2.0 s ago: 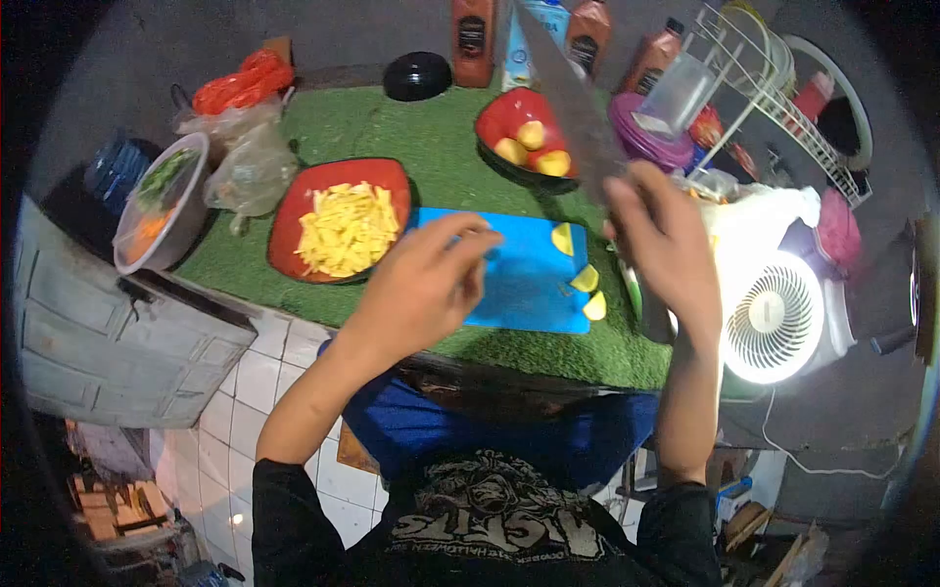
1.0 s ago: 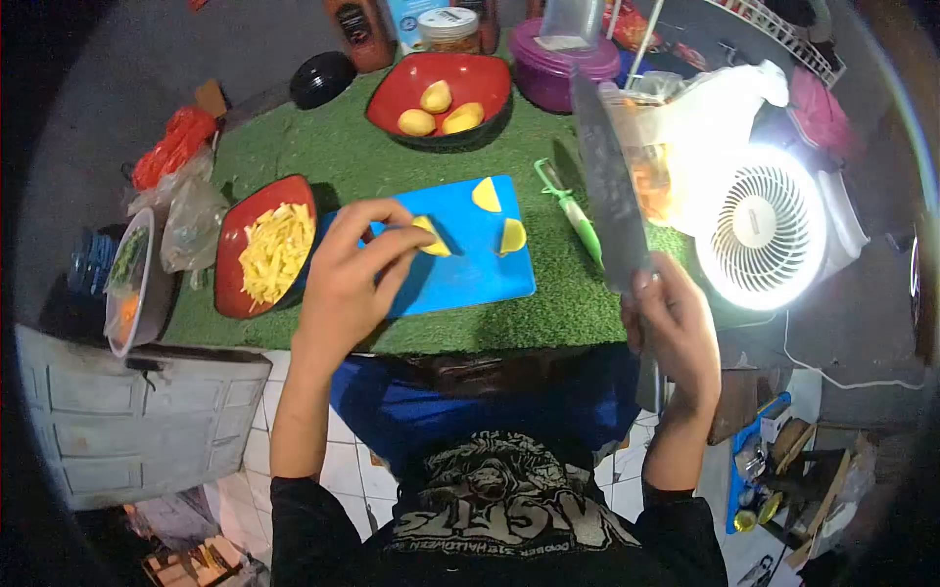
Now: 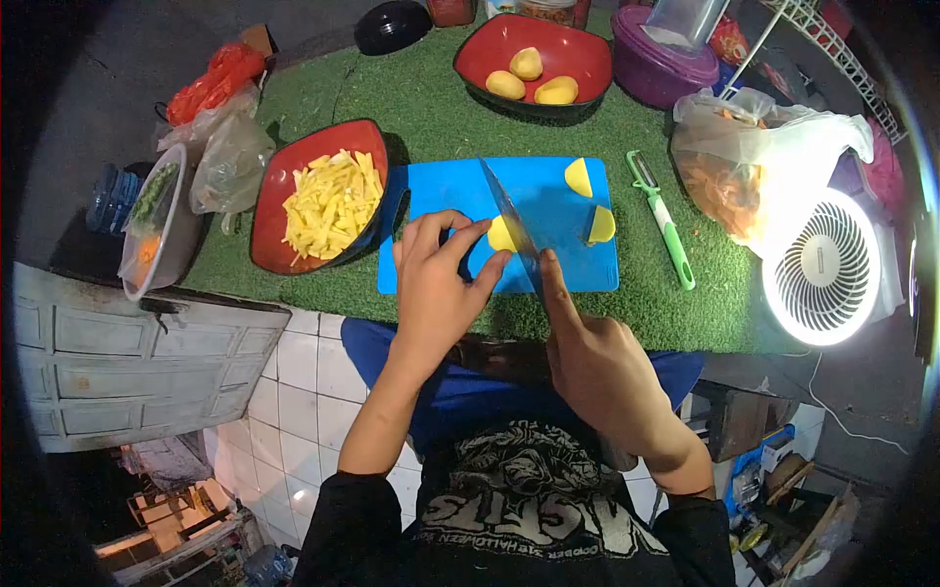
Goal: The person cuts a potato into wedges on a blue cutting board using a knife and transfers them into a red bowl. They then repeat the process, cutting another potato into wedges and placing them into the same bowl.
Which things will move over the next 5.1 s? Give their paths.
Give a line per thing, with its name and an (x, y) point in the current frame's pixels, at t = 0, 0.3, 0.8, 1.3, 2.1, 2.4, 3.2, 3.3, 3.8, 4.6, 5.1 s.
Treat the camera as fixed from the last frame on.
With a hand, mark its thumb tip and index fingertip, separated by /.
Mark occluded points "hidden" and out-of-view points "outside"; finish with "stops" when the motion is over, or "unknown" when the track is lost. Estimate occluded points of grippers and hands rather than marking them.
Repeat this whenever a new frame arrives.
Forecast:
large steel kitchen knife: (529, 257) (514, 238) (510, 219) (496, 185) (488, 195) (488, 200) (480, 206) (472, 206) (486, 204) (486, 207) (520, 190)
peeled potato wedge: (501, 235) (500, 232) (486, 231) (481, 233) (478, 232) (477, 236) (471, 240) (468, 242) (468, 240) (464, 243) (476, 240)
left hand: (498, 260)/(484, 226) (497, 261)/(487, 229) (489, 256)/(479, 229) (491, 254)/(481, 228) (486, 252)/(478, 233) (492, 259)/(483, 231) (490, 256)/(480, 230) stops
right hand: (554, 347)/(557, 254) (530, 341)/(538, 261) (540, 310)/(532, 214) (522, 247)/(516, 167) (520, 259)/(507, 185) (516, 258)/(502, 176) (504, 251)/(493, 182) (496, 250)/(484, 179) (512, 258)/(500, 184) (502, 260)/(504, 191) (537, 236)/(538, 168)

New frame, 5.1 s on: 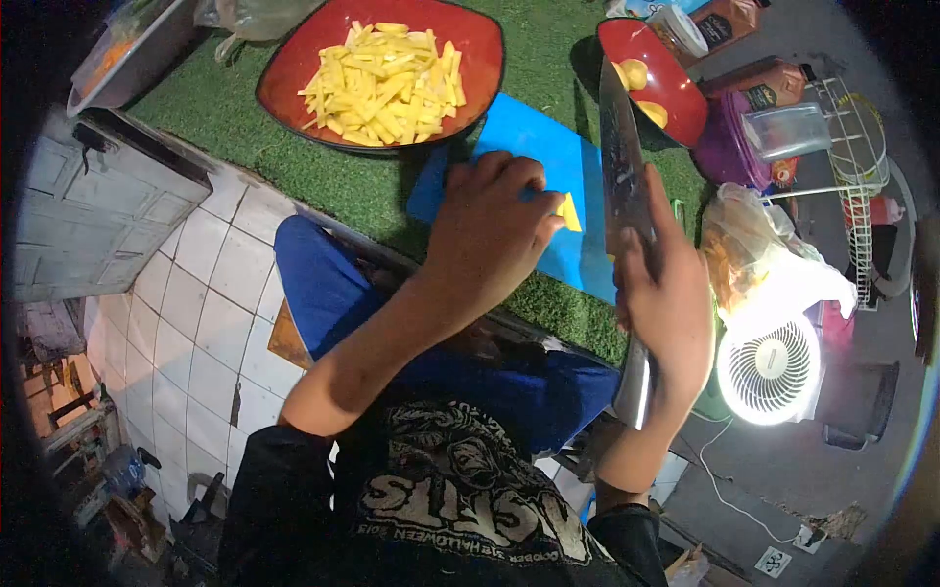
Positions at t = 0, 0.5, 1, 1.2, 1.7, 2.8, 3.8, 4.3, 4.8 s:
large steel kitchen knife: (624, 191) (674, 272) (682, 296) (681, 300) (672, 278) (475, 36) (486, 30) (490, 37) (464, 37)
peeled potato wedge: (568, 214) hidden hidden hidden (505, 30) hidden hidden hidden hidden
left hand: (548, 228)/(561, 202) (576, 214)/(585, 207) (584, 206)/(585, 197) (588, 208)/(582, 196) (503, 32)/(494, 14) (409, 108)/(493, 41) (373, 76)/(409, 22) (428, 90)/(474, 38) (386, 99)/(425, 46)
right hand: (624, 243)/(645, 181) (672, 325)/(695, 260) (676, 343)/(702, 285) (674, 342)/(704, 284) (669, 335)/(692, 270) (490, 139)/outside (510, 125)/outside (500, 124)/outside (477, 115)/outside

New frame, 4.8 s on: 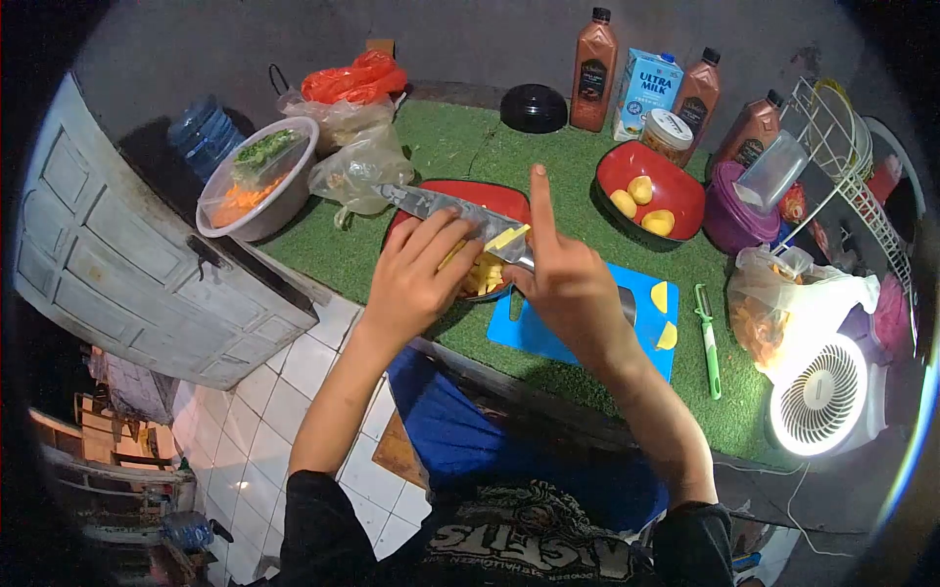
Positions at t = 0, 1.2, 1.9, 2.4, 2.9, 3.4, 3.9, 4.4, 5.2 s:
large steel kitchen knife: (493, 232) (497, 229) (544, 210) (775, 333) (758, 516) (711, 466) (661, 381) (648, 341) (631, 298)
peeled potato wedge: (667, 336) (667, 336) (667, 336) (667, 336) (668, 343) (659, 302) (613, 328) (612, 315) (612, 314)
left hand: (462, 270)/(476, 239) (485, 272)/(494, 240) (440, 268)/(452, 245) (638, 319)/(651, 293) (668, 345)/(679, 345) (657, 299)/(661, 294) (603, 342)/(617, 313) (608, 331)/(608, 303) (604, 331)/(609, 304)
right hand: (513, 273)/(542, 174) (517, 268)/(546, 168) (560, 253)/(616, 158) (772, 384)/(807, 352) (744, 544)/(771, 522) (708, 511)/(734, 470) (645, 446)/(684, 380) (632, 419)/(665, 349) (625, 370)/(644, 308)

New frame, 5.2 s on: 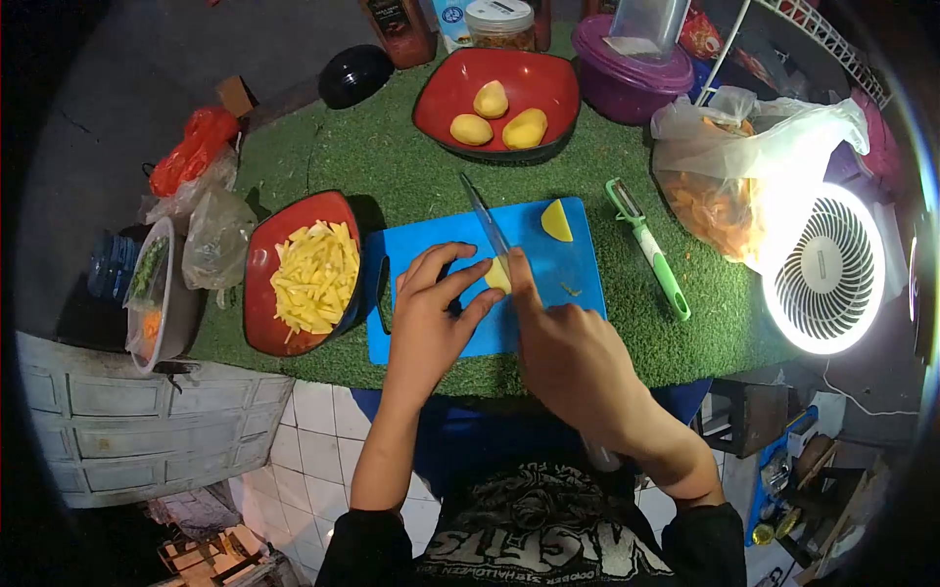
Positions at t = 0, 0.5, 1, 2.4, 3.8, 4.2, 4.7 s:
large steel kitchen knife: (502, 252) (496, 251) (490, 248) (475, 237) (612, 295) (579, 303) (463, 326)
peeled potato wedge: (498, 274) (493, 276) (492, 279) (484, 283) (502, 280) (282, 272) (266, 285)
left hand: (494, 300)/(486, 267) (487, 300)/(485, 265) (488, 297)/(483, 266) (487, 295)/(480, 276) (497, 290)/(496, 274) (291, 255)/(287, 244) (265, 278)/(265, 274)
right hand: (532, 344)/(526, 257) (527, 338)/(521, 257) (518, 328)/(512, 251) (505, 296)/(497, 225) (637, 351)/(635, 275) (610, 365)/(601, 285) (518, 379)/(485, 300)

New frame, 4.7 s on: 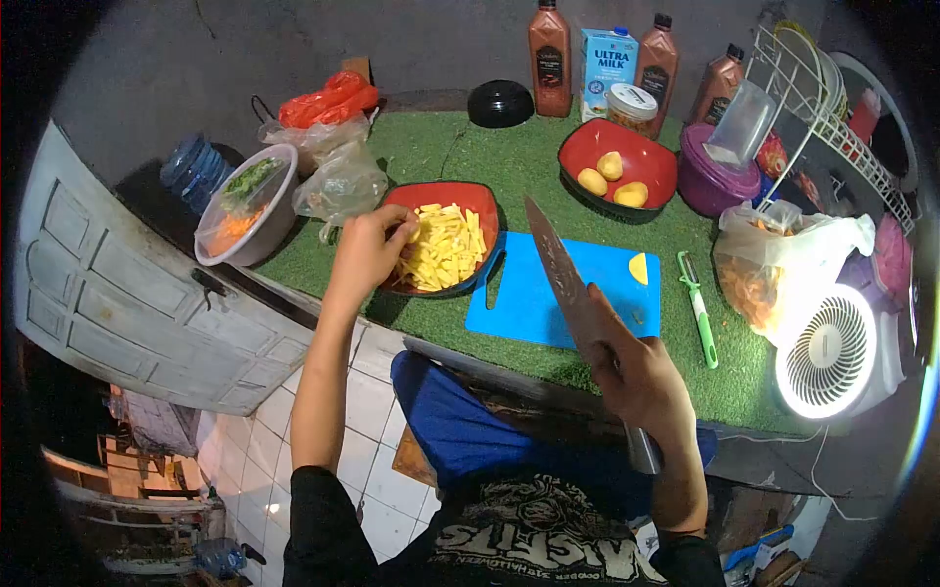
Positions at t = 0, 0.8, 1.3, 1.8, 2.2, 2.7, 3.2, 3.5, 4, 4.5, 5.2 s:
large steel kitchen knife: (574, 305) (548, 294) (553, 290) (549, 294) (536, 300) (537, 304) (538, 304) (531, 286) (471, 234) (455, 222) (478, 200)
left hand: (408, 224)/(406, 221) (401, 227)/(408, 206) (400, 250)/(421, 225) (410, 223)/(411, 213) (403, 219)/(405, 209) (395, 220)/(408, 208) (410, 227)/(411, 201) (405, 214)/(406, 192) (373, 217)/(379, 199) (446, 266)/(474, 220) (407, 241)/(409, 226)
right hand: (598, 358)/(598, 289) (573, 347)/(570, 280) (580, 346)/(578, 282) (575, 349)/(572, 285) (564, 353)/(559, 288) (564, 357)/(560, 291) (566, 358)/(564, 293) (557, 344)/(551, 269) (489, 301)/(476, 247) (475, 289)/(469, 260) (494, 261)/(486, 231)

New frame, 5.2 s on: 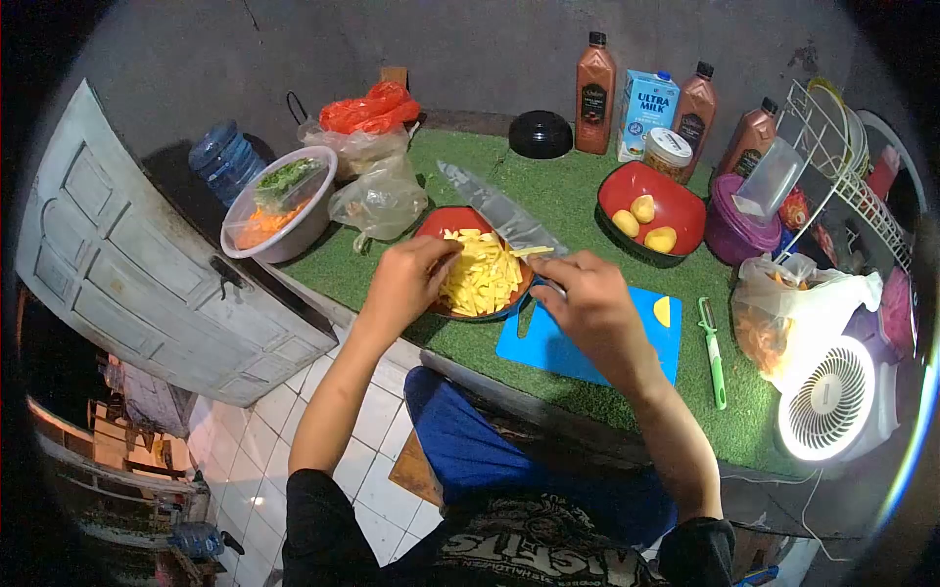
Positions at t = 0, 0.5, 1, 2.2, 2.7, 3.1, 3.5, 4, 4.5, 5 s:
large steel kitchen knife: (529, 235) (518, 242) (524, 241) (772, 379) (724, 384) (640, 352) (624, 345) (621, 341) (619, 318) (610, 317)
peeled potato wedge: (662, 311) (662, 311) (662, 311) (669, 312) (625, 319) (606, 323) (605, 322) (601, 322) stops
left hand: (451, 264)/(455, 250) (443, 271)/(448, 247) (475, 279)/(489, 252) (669, 326)/(677, 303) (621, 335)/(629, 309) (602, 343)/(605, 309) (599, 338)/(596, 311) stops
right hand: (538, 295)/(534, 266) (527, 297)/(521, 266) (530, 294)/(528, 267) (773, 421)/(784, 390) (719, 431)/(735, 398) (638, 411)/(658, 347) (626, 402)/(643, 333) (635, 406)/(637, 339) (627, 365)/(637, 297) (618, 369)/(625, 301)

